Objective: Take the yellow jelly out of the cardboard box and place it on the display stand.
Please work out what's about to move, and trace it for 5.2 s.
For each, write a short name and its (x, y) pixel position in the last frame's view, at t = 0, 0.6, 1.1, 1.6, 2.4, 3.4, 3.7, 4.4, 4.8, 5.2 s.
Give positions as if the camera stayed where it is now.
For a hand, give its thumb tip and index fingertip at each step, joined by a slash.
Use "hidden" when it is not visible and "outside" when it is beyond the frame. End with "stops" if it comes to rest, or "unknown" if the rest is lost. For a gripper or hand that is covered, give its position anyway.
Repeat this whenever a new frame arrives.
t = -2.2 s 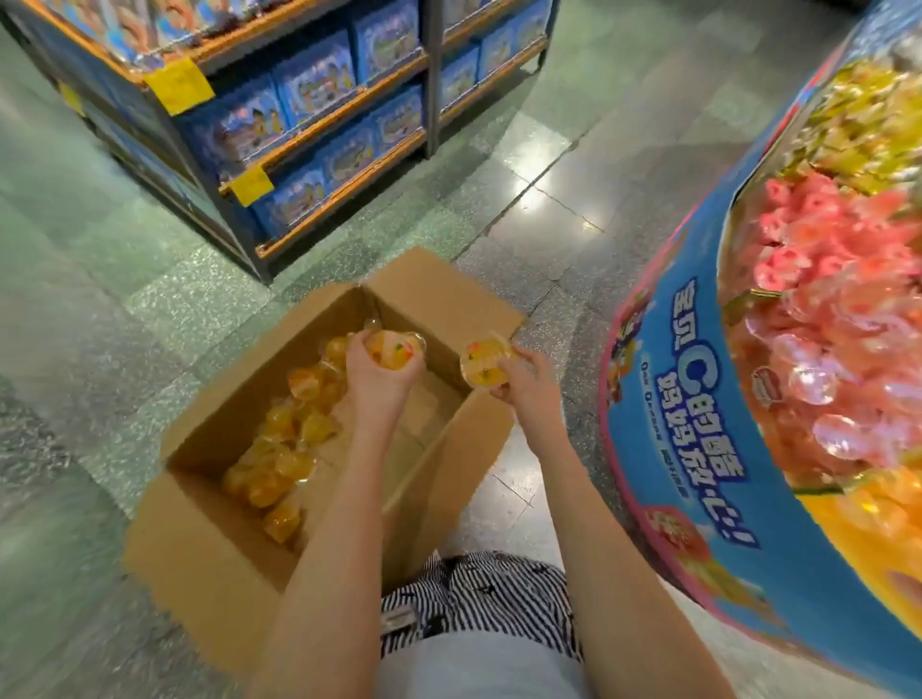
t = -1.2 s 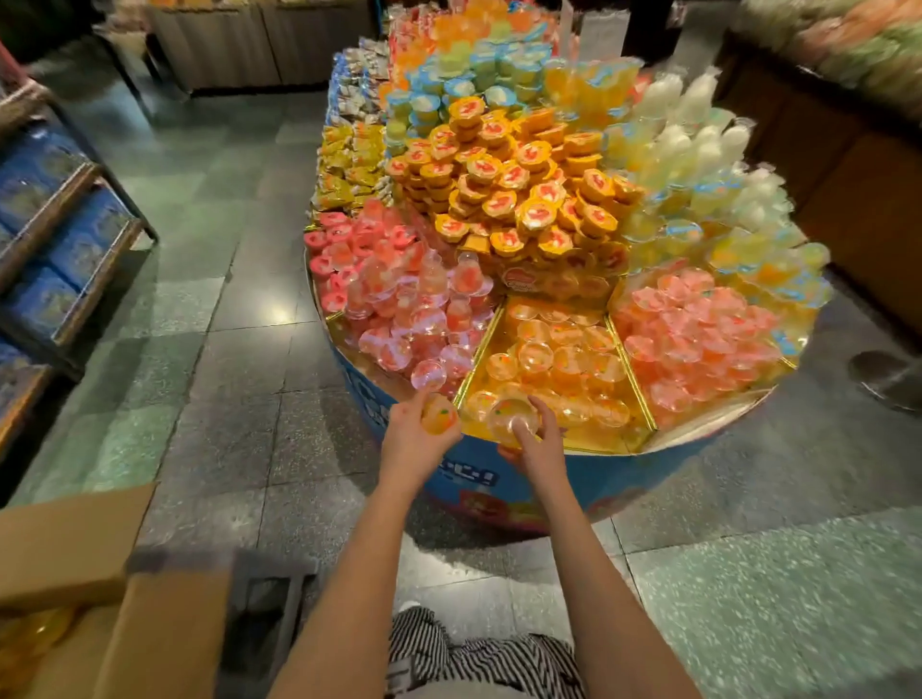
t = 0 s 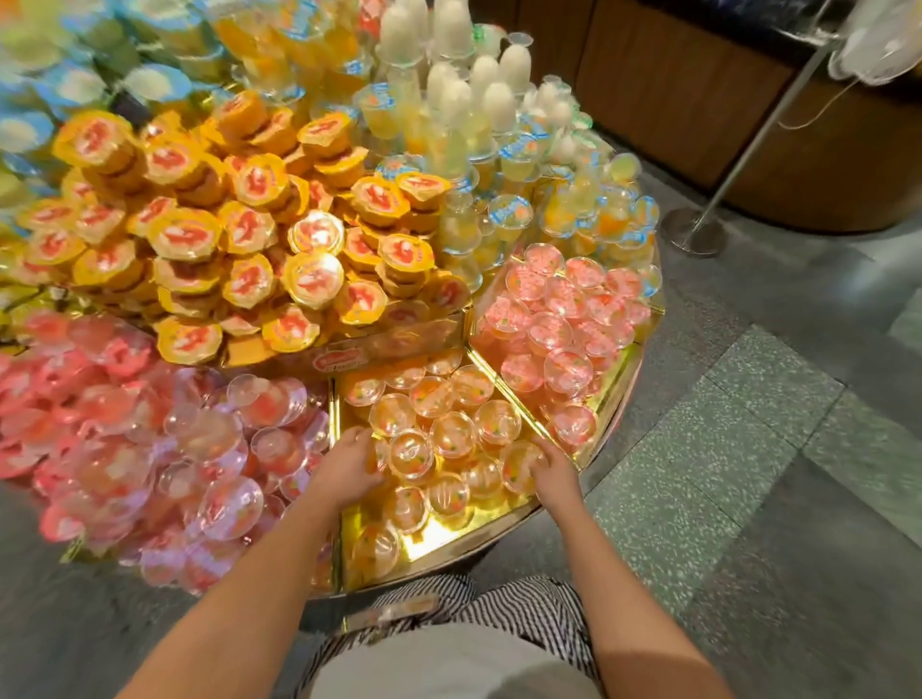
left hand: (387, 474)/(368, 425) (395, 479)/(378, 420) (416, 465)/(395, 419) (399, 532)/(361, 506) outside outside outside outside outside outside
right hand: (538, 463)/(532, 436) (516, 469)/(546, 436) (511, 472)/(540, 441) (467, 510)/(494, 474) outside outside outside outside outside outside

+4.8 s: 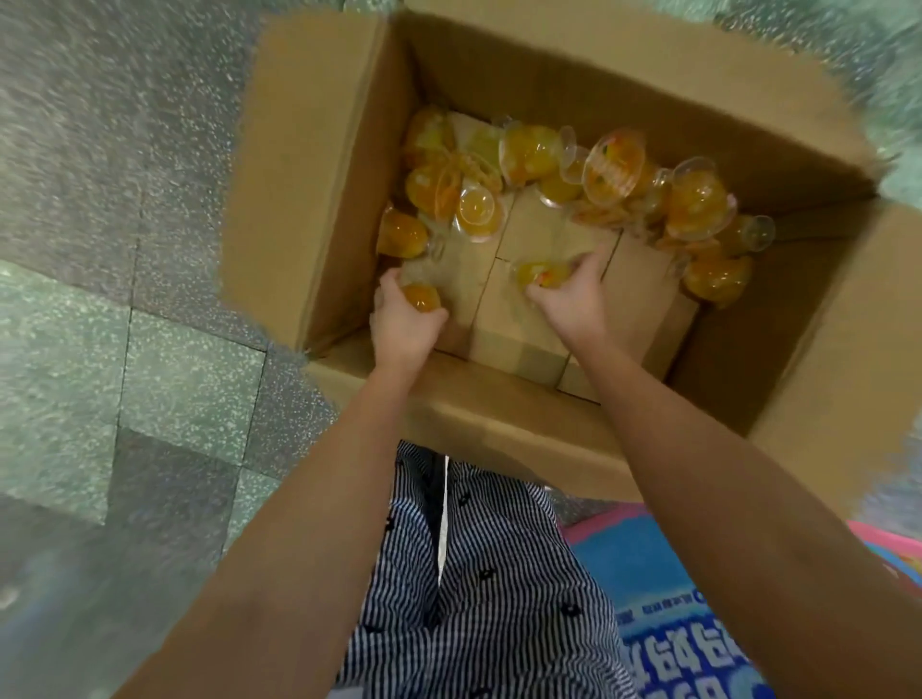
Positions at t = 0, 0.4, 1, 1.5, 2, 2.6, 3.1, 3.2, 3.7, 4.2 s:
yellow jelly cup: (419, 294) (484, 249) hidden hidden outside outside outside outside outside outside
yellow jelly cup: (543, 274) (625, 315) hidden hidden outside outside outside outside outside outside
left hand: (443, 311)/(398, 268) (516, 285)/(474, 221) unknown
right hand: (522, 285)/(568, 263) (591, 310)/(656, 291) unknown

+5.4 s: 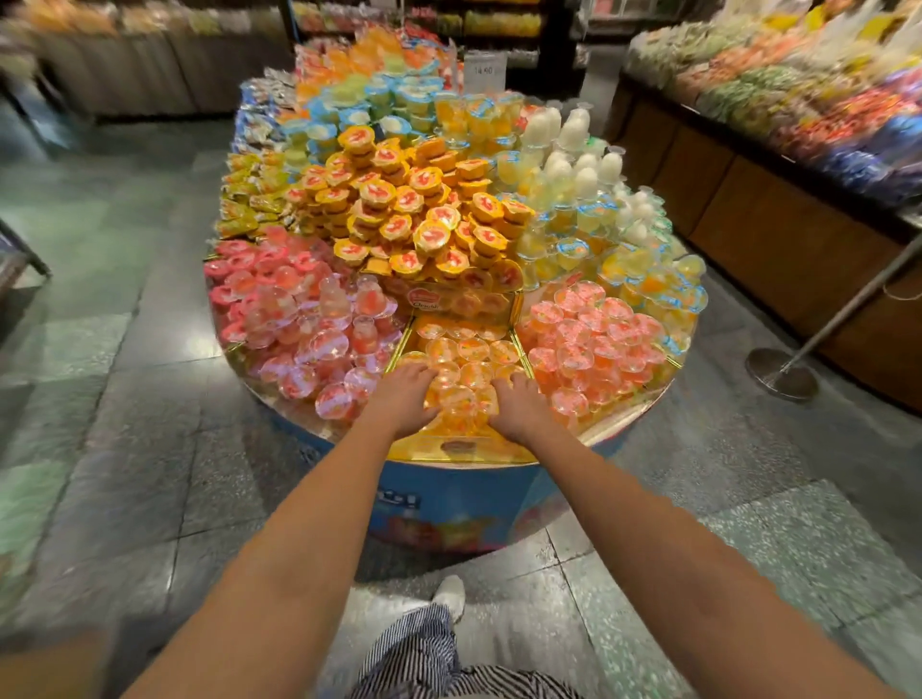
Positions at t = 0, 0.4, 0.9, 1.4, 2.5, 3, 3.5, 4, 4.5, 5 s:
yellow jelly cup: hidden hidden outside outside outside outside outside outside outside (116, 482)
left hand: (441, 404)/(435, 362) (288, 478)/(270, 422) outside outside outside outside outside outside outside outside
right hand: (490, 416)/(497, 379) (362, 457)/(362, 405) outside outside outside outside outside outside outside (73, 519)/(129, 444)

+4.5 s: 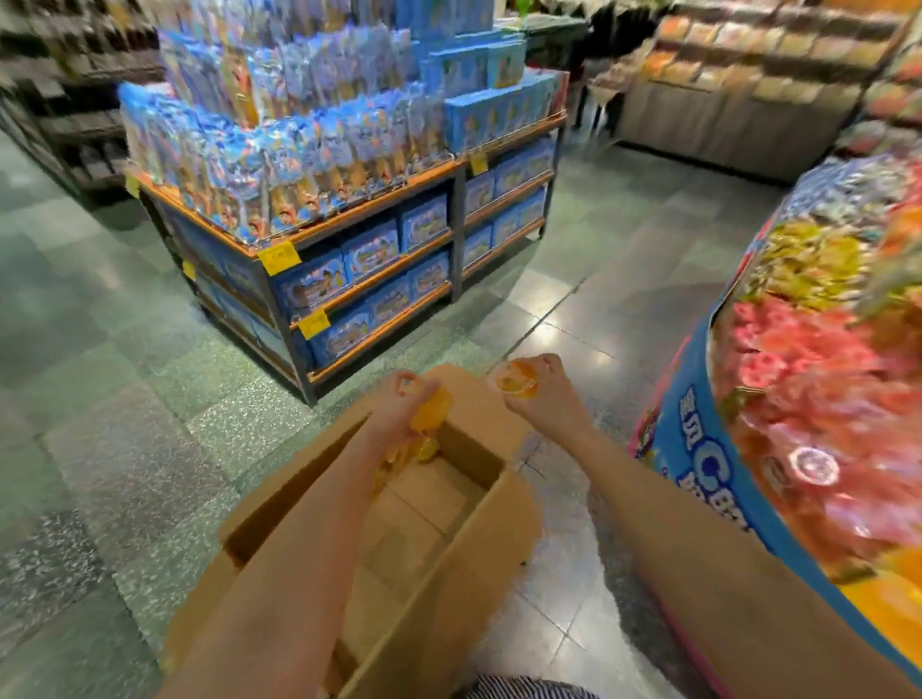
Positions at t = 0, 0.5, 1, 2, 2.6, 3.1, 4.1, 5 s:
yellow jelly cup: (428, 408) (706, 460) outside outside outside outside hidden hidden
yellow jelly cup: (516, 379) (839, 490) outside outside outside outside hidden hidden
left hand: (442, 379)/(424, 377) (768, 463)/(697, 402) outside outside outside outside outside/(909, 549) (421, 513)/(409, 477)
right hand: (503, 399)/(515, 366) (814, 495)/(854, 467) outside outside outside outside outside (518, 493)/(515, 459)

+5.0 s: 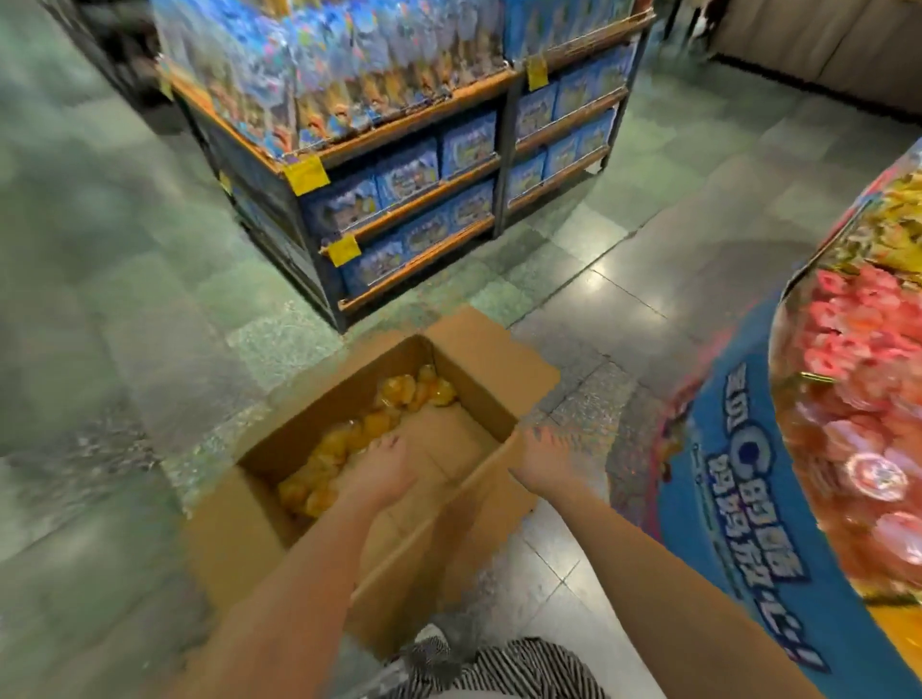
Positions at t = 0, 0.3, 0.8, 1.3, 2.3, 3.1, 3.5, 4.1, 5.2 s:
yellow jelly cup: hidden (317, 538) (317, 538) (317, 538) (339, 535) (295, 437) (309, 382) (670, 391) outside
yellow jelly cup: hidden (318, 499) (318, 499) (318, 499) (318, 499) (348, 394) (386, 362) (797, 455) outside
left hand: (414, 469)/(407, 430) (364, 493)/(348, 468) (355, 517)/(327, 516) (318, 527)/(321, 569) (322, 532)/(332, 554) (290, 412)/(270, 439) (305, 360)/(282, 369) (722, 381)/(660, 351) outside
right hand: (518, 461)/(521, 425) (440, 452)/(442, 424) (371, 473)/(360, 453) (335, 495)/(319, 472) (327, 517)/(334, 487) (343, 411)/(354, 376) (375, 386)/(394, 339) (772, 466)/(792, 457) outside

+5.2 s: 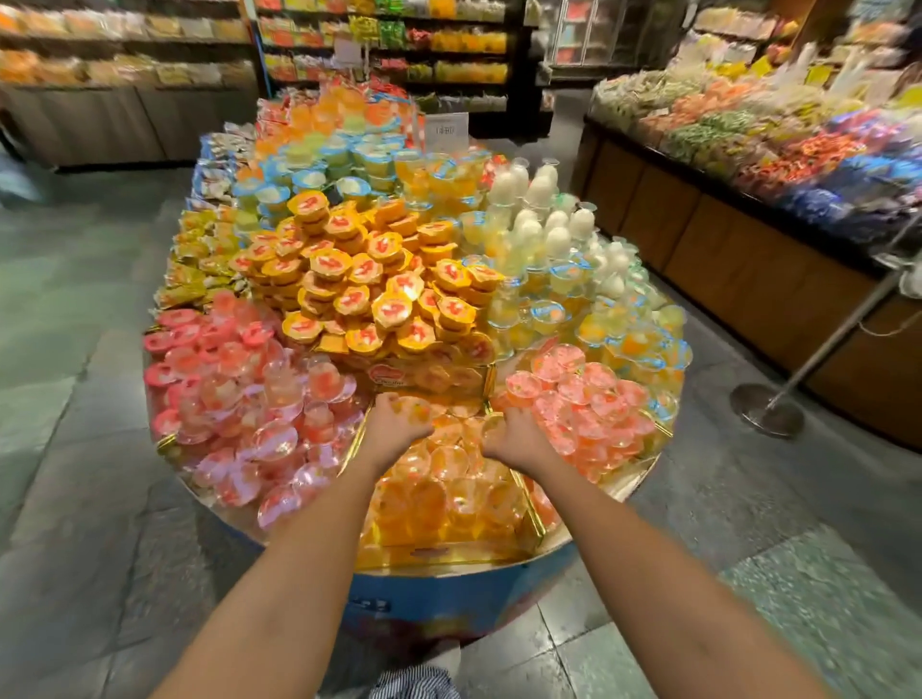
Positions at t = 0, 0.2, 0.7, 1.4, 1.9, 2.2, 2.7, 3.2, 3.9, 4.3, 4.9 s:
yellow jelly cup: (413, 414) (426, 401) (437, 397) (441, 394) (437, 391) (436, 395) (436, 395) hidden hidden hidden hidden
yellow jelly cup: (494, 428) (483, 404) (470, 396) (471, 396) (472, 395) (477, 398) (477, 398) hidden hidden hidden hidden
left hand: (437, 428)/(397, 397) (446, 416)/(414, 385) (454, 409)/(426, 384) (451, 405)/(428, 376) (442, 402)/(420, 371) (424, 413)/(406, 385) (292, 590)/(275, 544) outside outside outside outside
right hand: (479, 452)/(505, 415) (470, 424)/(495, 390) (456, 409)/(481, 385) (459, 407)/(478, 384) (464, 407)/(485, 383) (464, 421)/(486, 394) (344, 570)/(365, 520) outside outside outside outside

